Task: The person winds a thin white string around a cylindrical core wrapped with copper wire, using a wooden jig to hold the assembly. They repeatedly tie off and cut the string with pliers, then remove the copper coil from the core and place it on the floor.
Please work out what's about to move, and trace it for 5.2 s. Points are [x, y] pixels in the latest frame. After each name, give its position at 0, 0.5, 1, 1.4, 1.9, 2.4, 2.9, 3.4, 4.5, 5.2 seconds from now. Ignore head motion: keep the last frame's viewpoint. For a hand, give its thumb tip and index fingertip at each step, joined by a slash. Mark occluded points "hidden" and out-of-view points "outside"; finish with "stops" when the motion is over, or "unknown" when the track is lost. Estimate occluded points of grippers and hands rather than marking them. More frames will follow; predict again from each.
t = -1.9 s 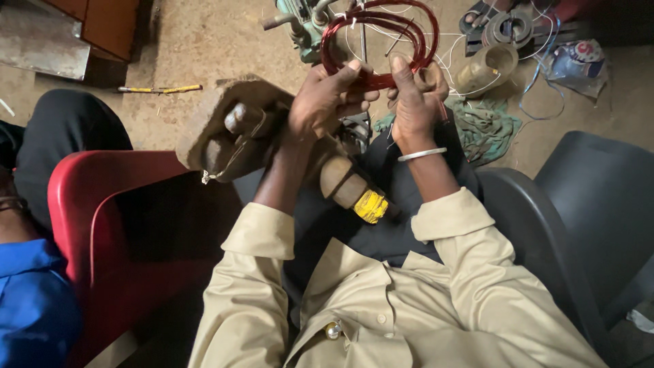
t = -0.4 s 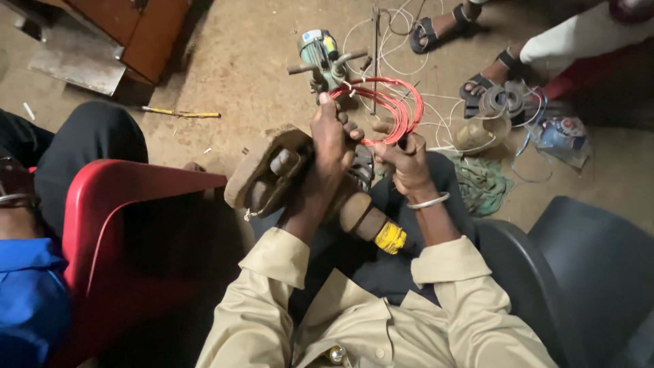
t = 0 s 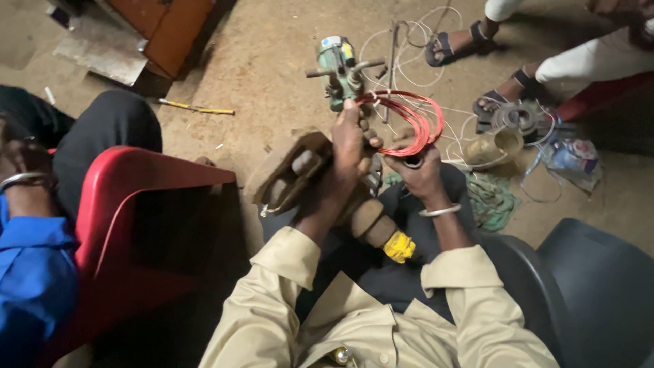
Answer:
red copper wire coil: [399, 123] [392, 111] [396, 102] [415, 121] [397, 102] [417, 106] [411, 115] [416, 125] [391, 113] [402, 127]
short brown tube core: [413, 157] [410, 145] [452, 161] [406, 156] [416, 162] [420, 147] [422, 137] [475, 139] [486, 170] [483, 140]
left hand: [347, 101]/[360, 113] [352, 90]/[365, 101] [348, 91]/[362, 100] [374, 97]/[386, 115] [355, 89]/[367, 93] [384, 96]/[392, 104] [391, 98]/[402, 100] [396, 97]/[403, 115] [353, 93]/[369, 103] [371, 102]/[377, 121]
right hand: [388, 158]/[396, 148] [402, 132]/[409, 131] [442, 147]/[445, 146] [421, 138]/[408, 132] [409, 151]/[421, 144] [406, 142]/[416, 144] [417, 135]/[417, 130] [456, 132]/[454, 118] [453, 172]/[475, 160] [446, 128]/[462, 124]

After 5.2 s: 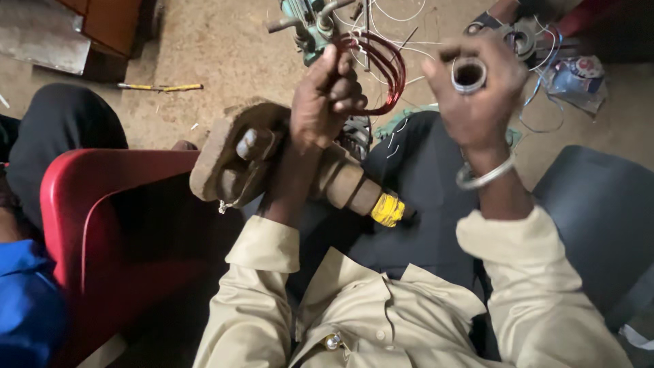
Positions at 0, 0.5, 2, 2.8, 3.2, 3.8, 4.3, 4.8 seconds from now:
red copper wire coil: [370, 74] [370, 71] [382, 88] [379, 100] [377, 93] hidden hidden hidden
short brown tube core: [468, 75] [386, 145] [458, 97] [540, 62] [550, 74] [416, 135] [406, 136] hidden
wooden winding jig with yellow tape: [291, 169] [291, 169] [291, 169] [291, 169] [291, 169] [277, 144] [269, 129] [260, 131]
left hand: [326, 47]/[339, 70] [315, 50]/[329, 75] [328, 55]/[337, 84] [356, 72]/[354, 99] [348, 64]/[348, 91] unknown
right hand: [421, 66]/[440, 58] [358, 152]/[365, 120] [460, 80]/[449, 67] [582, 4]/[587, 13] [579, 25]/[581, 33] [401, 143]/[422, 113] [389, 131]/[413, 94] [373, 131]/[407, 95]

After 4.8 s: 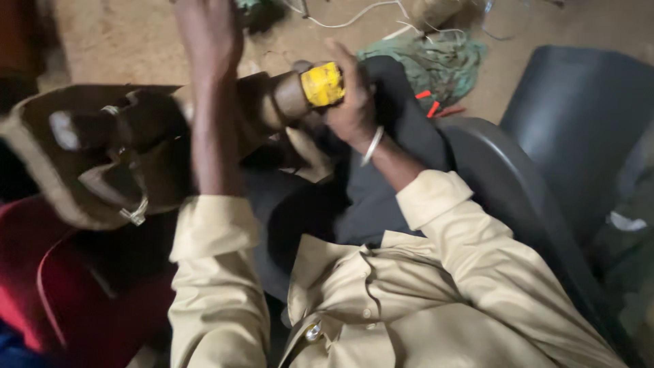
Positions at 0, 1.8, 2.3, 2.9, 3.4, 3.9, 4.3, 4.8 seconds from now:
red copper wire coil: hidden hidden hidden hidden [182, 19] outside outside outside
wooden winding jig with yellow tape: [179, 133] [119, 67] stops
right hand: [314, 92]/[335, 43] [413, 111]/[410, 105] [520, 155]/[524, 146] [451, 211]/[450, 199] [499, 108]/[487, 78] outside outside outside

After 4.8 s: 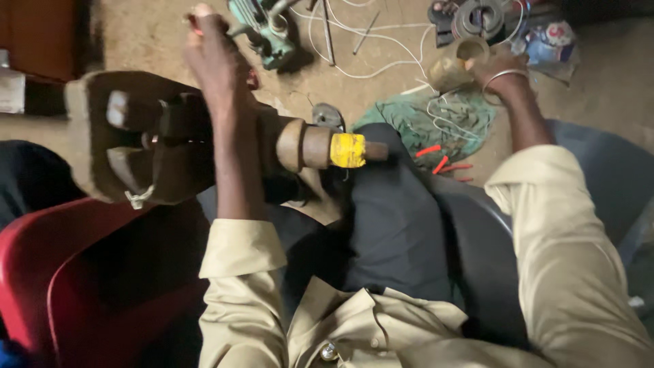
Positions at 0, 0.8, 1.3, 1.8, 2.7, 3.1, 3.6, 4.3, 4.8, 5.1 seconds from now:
red copper wire coil: [198, 31] [269, 50] [268, 53] [281, 57] [258, 57] [249, 56] [225, 38] outside outside [199, 2]
small green cloth scrap: hidden [423, 7] [402, 27] hidden hidden [303, 178] [299, 131] [290, 49] [314, 195] [272, 57]
wooden winding jig with yellow tape: [209, 143] [209, 143] [209, 143] [209, 143] [209, 119] [210, 120] [179, 121] [176, 79] [174, 91] [175, 87]
left hand: [201, 8]/[224, 35] [234, 4]/[244, 30] [238, 8]/[241, 33] [261, 21]/[265, 37] [263, 44]/[253, 36] [260, 40]/[252, 41] [260, 38]/[246, 29] [245, 11]/[232, 4] [227, 13]/[223, 40] [229, 11]/[229, 23]
right hand: [461, 61]/[478, 48] outside [413, 26]/[421, 13] unknown

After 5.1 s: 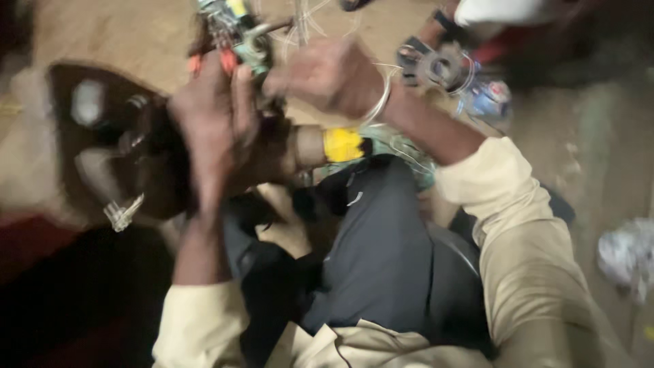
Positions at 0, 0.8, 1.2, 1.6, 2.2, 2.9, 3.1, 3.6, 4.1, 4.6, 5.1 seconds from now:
red copper wire coil: [212, 49] [210, 38] [216, 43] [221, 42] [223, 47] [216, 42] [218, 46] [219, 45] [219, 42] [220, 36] [223, 37]
small green cloth scrap: [272, 104] [286, 78] [302, 226] hidden hidden hidden [299, 228] [313, 82] [299, 197] hidden hidden
wooden winding jig with yellow tape: [194, 148] [213, 137] [216, 136] [223, 137] [221, 135] [223, 135] [221, 137] [227, 137] [225, 132] stops
left hand: [243, 63]/[239, 72] [256, 58]/[244, 58] [257, 61]/[247, 66] [264, 57]/[254, 63] [262, 57]/[251, 60] [259, 55]/[248, 61] [259, 57]/[247, 63] [262, 55]/[251, 59] [264, 51]/[252, 53] [267, 51]/[254, 55] [266, 53]/[253, 62]
right hand: [295, 95]/[280, 87] [298, 69]/[284, 61] [327, 212]/[324, 204] [314, 152]/[315, 148] [302, 94]/[299, 91] [310, 132]/[307, 130] [320, 207]/[316, 203] [307, 73]/[310, 80] [318, 195]/[315, 189] [315, 162]/[314, 160] [298, 80]/[289, 74]

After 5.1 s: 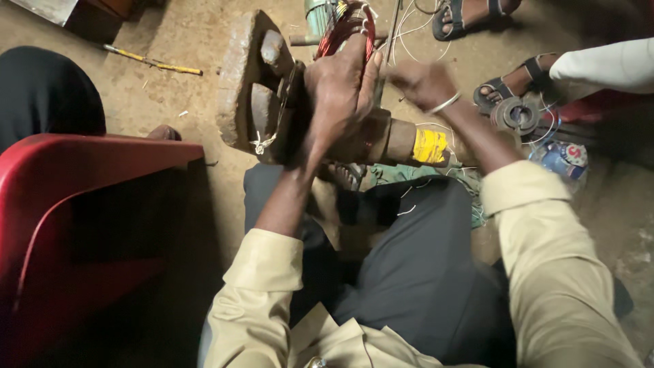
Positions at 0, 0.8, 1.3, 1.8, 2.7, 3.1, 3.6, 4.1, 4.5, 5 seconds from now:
small green cloth scrap: hidden hidden [381, 80] [375, 142] [381, 82] [351, 202] [369, 147] [389, 84] [382, 111] [372, 145]
wooden winding jig with yellow tape: [327, 112] [322, 115] [324, 114] [320, 111] [326, 112] [322, 112] [327, 112] [337, 112] [337, 114] [345, 117]
right hand: [388, 88]/[382, 81] [372, 159]/[372, 154] [391, 83]/[385, 75] [406, 142]/[398, 129] [386, 87]/[387, 77] [372, 208]/[374, 202] [372, 144]/[375, 141] [411, 90]/[408, 79] [369, 199]/[373, 190] [394, 84]/[393, 77]

